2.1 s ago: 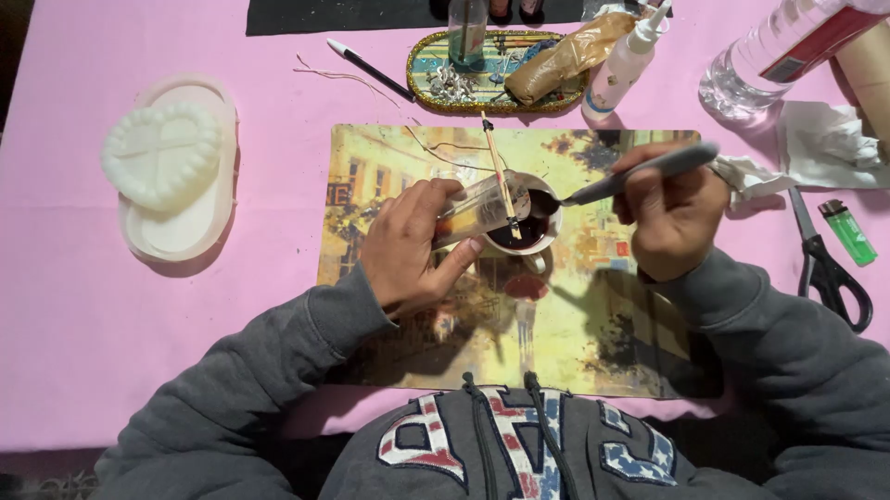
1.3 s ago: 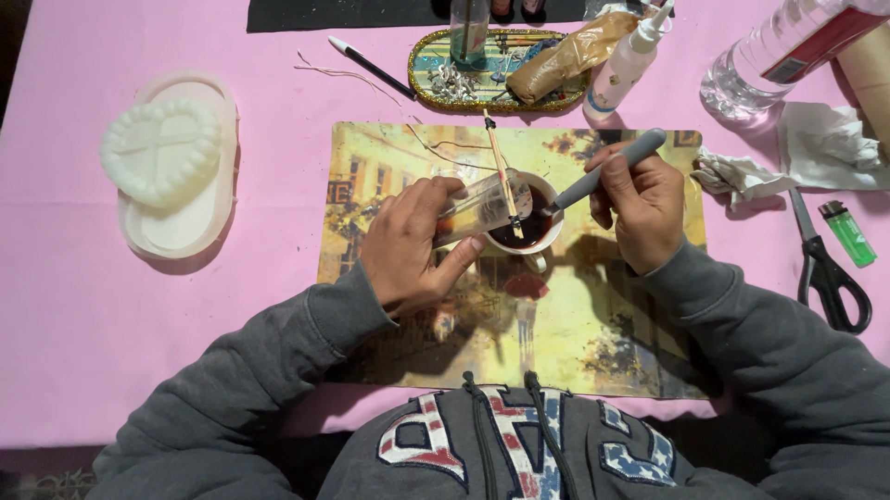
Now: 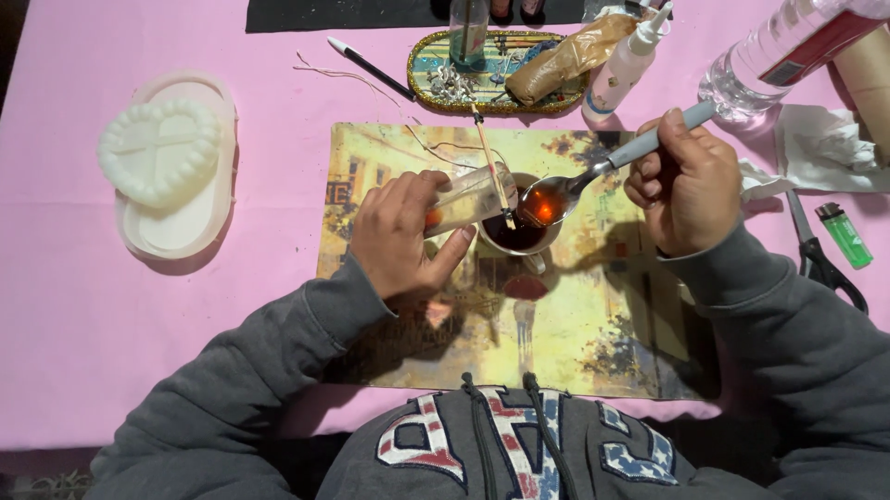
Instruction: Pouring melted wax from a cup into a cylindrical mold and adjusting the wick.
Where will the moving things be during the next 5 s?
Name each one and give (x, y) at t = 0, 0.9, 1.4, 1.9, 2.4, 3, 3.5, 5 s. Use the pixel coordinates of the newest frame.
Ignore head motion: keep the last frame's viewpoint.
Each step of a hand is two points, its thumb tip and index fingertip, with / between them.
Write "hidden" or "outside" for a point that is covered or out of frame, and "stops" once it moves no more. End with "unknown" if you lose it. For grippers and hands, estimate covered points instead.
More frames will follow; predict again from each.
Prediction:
clear cylindrical candle mold with wick holder: (466, 200) (474, 216) (475, 217) (476, 214) (474, 203) stops
metal spoon with gray handle: (616, 158) (634, 148) (665, 138) (644, 168) (609, 252) (615, 239) (627, 215) (580, 243)
left hand: (465, 233)/(443, 184) (476, 245)/(456, 195) (478, 244)/(459, 194) (476, 245)/(461, 192) (476, 236)/(455, 183) stops
right hand: (679, 109)/(653, 139) (701, 107)/(664, 131) (778, 81)/(713, 131) (737, 115)/(689, 160) (625, 268)/(631, 239) (637, 252)/(646, 219) (680, 222)/(674, 196) (600, 240)/(604, 234)

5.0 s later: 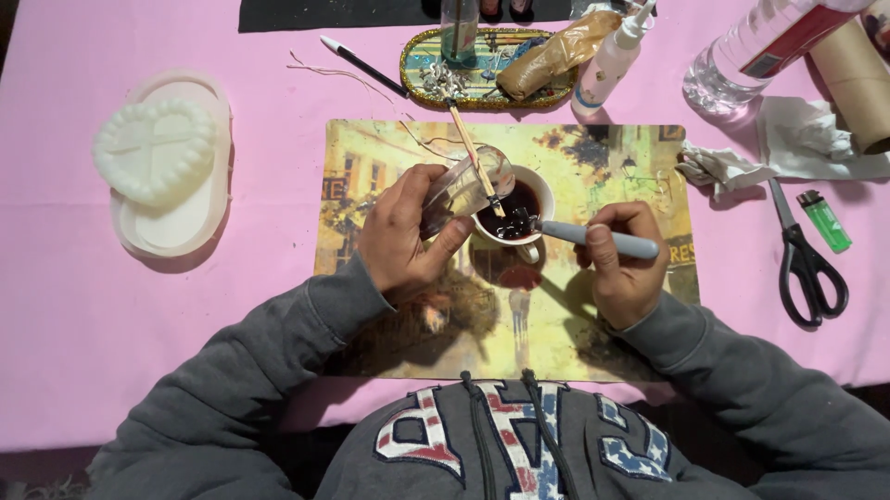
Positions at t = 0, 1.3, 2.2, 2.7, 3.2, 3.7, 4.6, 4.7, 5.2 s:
white cup with handle: (513, 210) (519, 212) (514, 213) (516, 214) (515, 212) (513, 212) (510, 217) (512, 218) (558, 203)
metal spoon with gray handle: (573, 233) (582, 171) (589, 169) (589, 175) (590, 171) (591, 173) (587, 177) (590, 175) (653, 153)
right hand: (593, 230)/(597, 224) (563, 221)/(561, 200) (556, 177)/(541, 202) (554, 182)/(555, 211) (553, 182)/(551, 190) (551, 173)/(528, 182) (544, 180)/(520, 207) (547, 180)/(529, 209) (596, 159)/(575, 191)

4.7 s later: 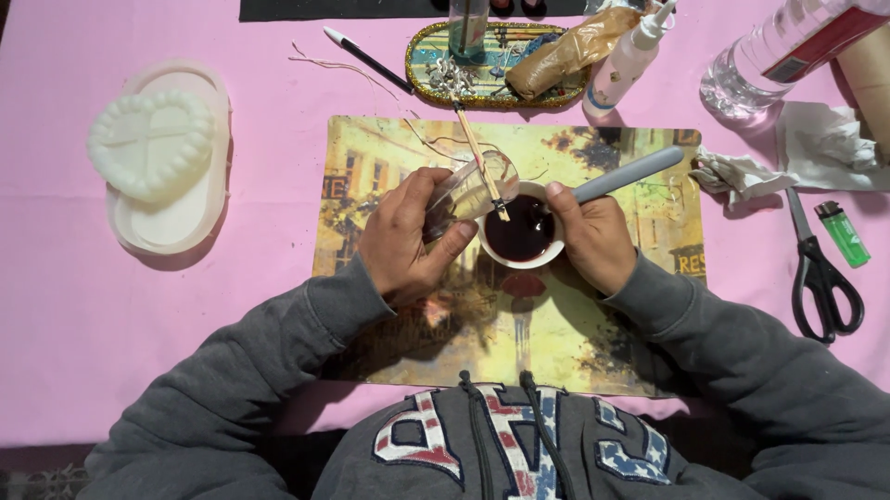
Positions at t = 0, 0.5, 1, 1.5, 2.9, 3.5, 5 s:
clear cylindrical candle mold with wick holder: (470, 192) (472, 195) (487, 215) (487, 215) (503, 206) (515, 201) (526, 196)
white cup with handle: (521, 225) (568, 211) (598, 193) (592, 184) (602, 158) (616, 147) (623, 139)
metal spoon with gray handle: (599, 185) (664, 164) (712, 139) (712, 127) (727, 75) (736, 69) (741, 55)
left hand: (471, 224)/(452, 178) (471, 230)/(451, 181) (482, 248)/(466, 198) (484, 247)/(466, 199) (507, 239)/(485, 195) (522, 236)/(501, 185) (535, 226)/(531, 179)
right hand: (556, 188)/(537, 217) (606, 169)/(584, 200) (642, 147)/(611, 173) (638, 135)/(612, 176) (641, 104)/(637, 147) (658, 88)/(653, 126) (657, 77)/(660, 117)

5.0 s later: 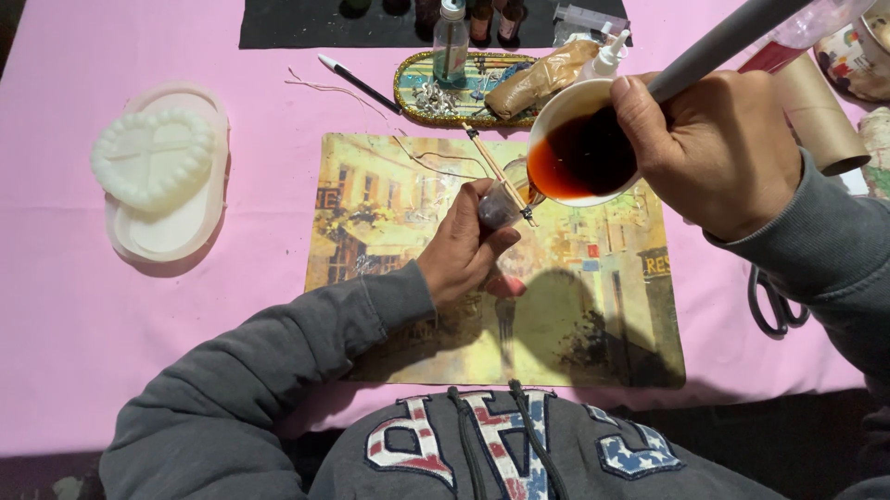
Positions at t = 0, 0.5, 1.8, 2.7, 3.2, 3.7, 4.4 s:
white cup with handle: (590, 143) (585, 147) (576, 158) stops
metal spoon with gray handle: (691, 67) (686, 69) (675, 83) (668, 90) (667, 90) stops
right hand: (617, 86)/(622, 123) (609, 96)/(618, 123) (597, 114)/(593, 99) (594, 116)/(593, 100) stops

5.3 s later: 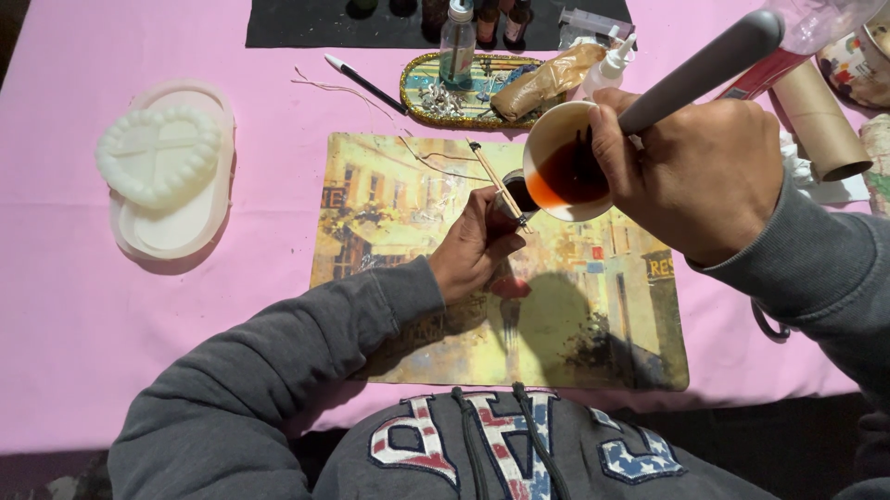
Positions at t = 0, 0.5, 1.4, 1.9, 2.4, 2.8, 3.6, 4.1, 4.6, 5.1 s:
white cup with handle: (578, 161) (579, 161) (584, 157) (625, 139) (589, 195) (581, 206) (591, 245) (536, 290) (506, 310) (497, 314)
metal spoon with gray handle: (667, 94) (667, 95) (684, 83) (746, 76) (673, 153) (659, 170) (678, 212) (611, 248) (572, 282) (564, 297)
left hand: (519, 234)/(521, 194) (520, 235)/(519, 194) (519, 232)/(521, 194) (516, 239)/(512, 193) (514, 249)/(499, 197) (503, 245)/(497, 195) (484, 261)/(449, 188) (523, 395)/(483, 257) (518, 351)/(483, 265) (503, 356)/(480, 268)
right hand: (593, 118)/(600, 101) (593, 119)/(600, 103) (605, 115)/(605, 104) (675, 85)/(652, 129) (625, 156)/(615, 196) (616, 170)/(603, 206) (631, 214)/(626, 251) (570, 252)/(549, 271) (534, 283)/(510, 275) (556, 298)/(538, 286)

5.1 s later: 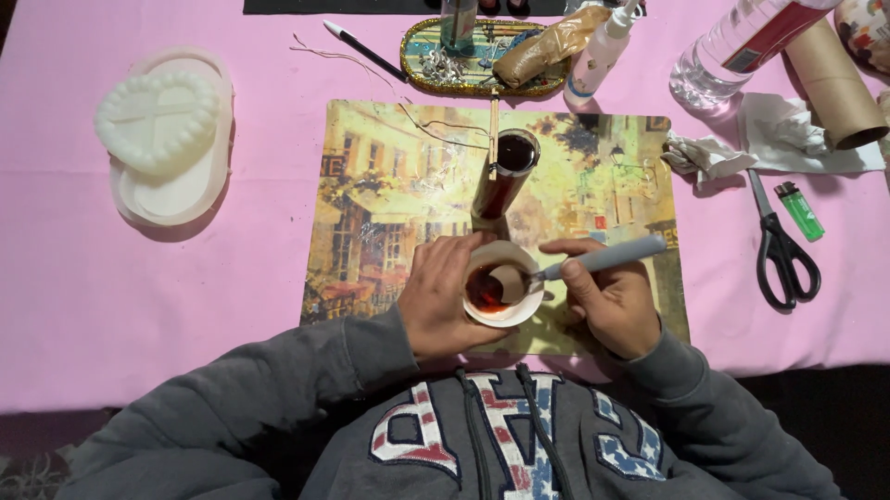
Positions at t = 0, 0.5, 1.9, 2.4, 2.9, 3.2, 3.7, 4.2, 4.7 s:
white cup with handle: (501, 283) (486, 274) (469, 262) (463, 264) (465, 267) (464, 266) (459, 265) (460, 263) (471, 227)
metal spoon with gray handle: (573, 265) (562, 271) (526, 286) (528, 288) (537, 272) (541, 263) (536, 252) (545, 248) (561, 211)
left hand: (507, 327)/(483, 235) (474, 332)/(496, 236) (490, 327)/(448, 320) (434, 306)/(426, 290) (432, 304)/(431, 299) (433, 305)/(428, 297) (416, 293)/(414, 279) (408, 288)/(410, 281) (413, 249)/(413, 242)
right hand: (565, 267)/(545, 254) (557, 276)/(554, 265) (518, 285)/(524, 280) (516, 293)/(517, 278) (531, 287)/(526, 265) (550, 268)/(539, 255) (544, 257)/(541, 241) (556, 253)/(551, 235) (566, 227)/(562, 205)

